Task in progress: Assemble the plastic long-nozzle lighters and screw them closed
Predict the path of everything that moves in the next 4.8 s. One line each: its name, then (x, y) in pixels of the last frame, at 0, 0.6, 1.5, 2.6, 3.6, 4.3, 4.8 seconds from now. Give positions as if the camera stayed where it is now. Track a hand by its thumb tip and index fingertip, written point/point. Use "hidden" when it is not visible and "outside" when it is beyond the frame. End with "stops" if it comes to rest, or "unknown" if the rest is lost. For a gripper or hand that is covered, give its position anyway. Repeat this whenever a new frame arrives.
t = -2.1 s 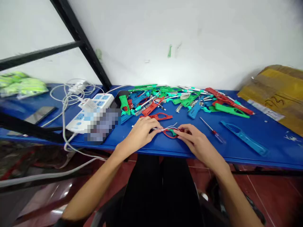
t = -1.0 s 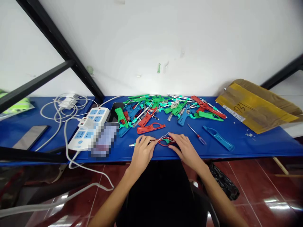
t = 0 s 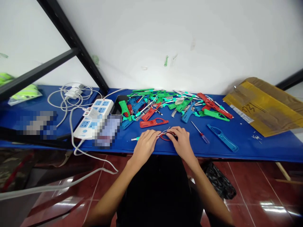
left hand: (158, 137)/(161, 132) (156, 139)/(163, 134) (156, 139)/(163, 135) (156, 138)/(163, 133) (162, 142)/(164, 135) (165, 145)/(167, 137) (163, 144)/(167, 135)
right hand: (167, 132)/(165, 133) (169, 136)/(165, 133) (168, 137)/(169, 134) (169, 144)/(166, 136) (165, 140)/(162, 137) (174, 136)/(168, 132) (186, 99)/(183, 94)

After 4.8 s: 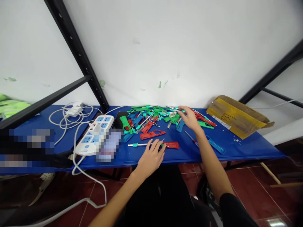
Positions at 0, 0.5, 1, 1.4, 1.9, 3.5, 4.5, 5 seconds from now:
small clear lighter gas tank: hidden hidden hidden (155, 135) (142, 145) (148, 141) (149, 143) (148, 143)
left hand: (164, 153)/(166, 144) (164, 154)/(168, 143) (158, 147)/(152, 132) (157, 146)/(151, 133) (139, 141)/(144, 144) (150, 141)/(146, 138) (153, 146)/(147, 146) (153, 145)/(147, 147)
right hand: (178, 112)/(175, 109) (179, 113)/(177, 113) (170, 116)/(168, 117) (156, 133)/(153, 135) (214, 124)/(213, 124) (225, 131)/(225, 131) unknown

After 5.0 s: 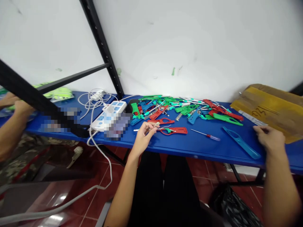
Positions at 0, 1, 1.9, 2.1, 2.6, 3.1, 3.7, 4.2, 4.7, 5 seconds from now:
small clear lighter gas tank: (153, 126) (154, 126) (155, 126) (155, 126) (155, 126) (156, 127) (155, 127) (157, 127) (157, 128) (158, 131)
left hand: (158, 128)/(152, 130) (158, 128)/(154, 129) (159, 129)/(154, 129) (159, 129)/(154, 129) (159, 129)/(154, 130) (160, 129)/(154, 130) (159, 128)/(155, 129) (159, 129)/(155, 129) (161, 131)/(157, 130) (162, 133)/(159, 129)
right hand: (253, 125)/(253, 127) (276, 139)/(275, 137) (284, 150)/(279, 144) (279, 146)/(276, 141) (241, 126)/(233, 125) (231, 118)/(229, 118) (225, 118)/(230, 119) (281, 148)/(274, 145) (283, 169)/(276, 164) (279, 165)/(276, 164)

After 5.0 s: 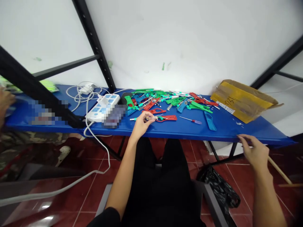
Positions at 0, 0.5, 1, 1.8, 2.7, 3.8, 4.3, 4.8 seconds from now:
small clear lighter gas tank: (151, 118) (164, 115) (163, 116) (162, 115) (163, 116) (164, 115) (164, 117) (164, 118)
left hand: (155, 120)/(152, 117) (166, 116)/(166, 115) (165, 118)/(166, 117) (159, 116)/(165, 112) (159, 119)/(165, 112) (160, 119)/(165, 112) (159, 122)/(166, 113) (159, 121)/(166, 113)
right hand: (238, 136)/(236, 136) (170, 113)/(167, 112) (170, 113)/(167, 112) (165, 114)/(164, 117) (166, 114)/(165, 115) (167, 114)/(169, 111) (168, 117)/(168, 115) (168, 117)/(169, 117)

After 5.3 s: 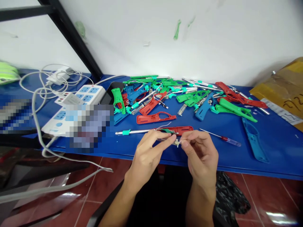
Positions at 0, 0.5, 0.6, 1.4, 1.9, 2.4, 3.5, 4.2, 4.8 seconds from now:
small clear lighter gas tank: (175, 143) (174, 146) (175, 145) (175, 144) (175, 145) (174, 143) (188, 102) (187, 117) (187, 120)
left hand: (165, 145)/(179, 138) (165, 147)/(179, 140) (165, 147)/(179, 140) (165, 145)/(177, 140) (165, 146)/(177, 140) (167, 145)/(177, 137) (191, 115)/(181, 100) (168, 119)/(166, 125) (165, 125)/(165, 130)
right hand: (183, 142)/(187, 141) (182, 146)/(186, 149) (183, 145)/(186, 149) (183, 143)/(190, 149) (182, 145)/(191, 156) (180, 143)/(176, 141) (181, 118)/(171, 105) (180, 120)/(180, 116) (183, 123)/(182, 120)

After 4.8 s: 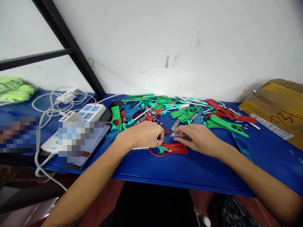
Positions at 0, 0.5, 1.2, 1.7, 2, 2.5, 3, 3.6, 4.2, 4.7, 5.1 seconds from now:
small clear lighter gas tank: (179, 135) (177, 139) (174, 141) (172, 141) (172, 142) (172, 141) (172, 142) (170, 143) (170, 145) stops
left hand: (158, 140)/(158, 145) (159, 142)/(159, 143) (159, 138)/(161, 142) (159, 140)/(162, 143) (159, 140)/(161, 143) (159, 141)/(162, 143) (161, 141)/(162, 144) (161, 144)/(162, 145) (160, 145)/(159, 148) (162, 145)/(162, 145) (152, 157)/(151, 146)
right hand: (175, 138)/(175, 135) (171, 142)/(171, 139) (168, 143)/(169, 141) (168, 143)/(168, 141) (168, 144)/(168, 141) (168, 144)/(167, 142) (169, 143)/(167, 142) (169, 145)/(165, 144) (168, 147)/(166, 146) (167, 149)/(167, 148) (170, 149)/(168, 148)

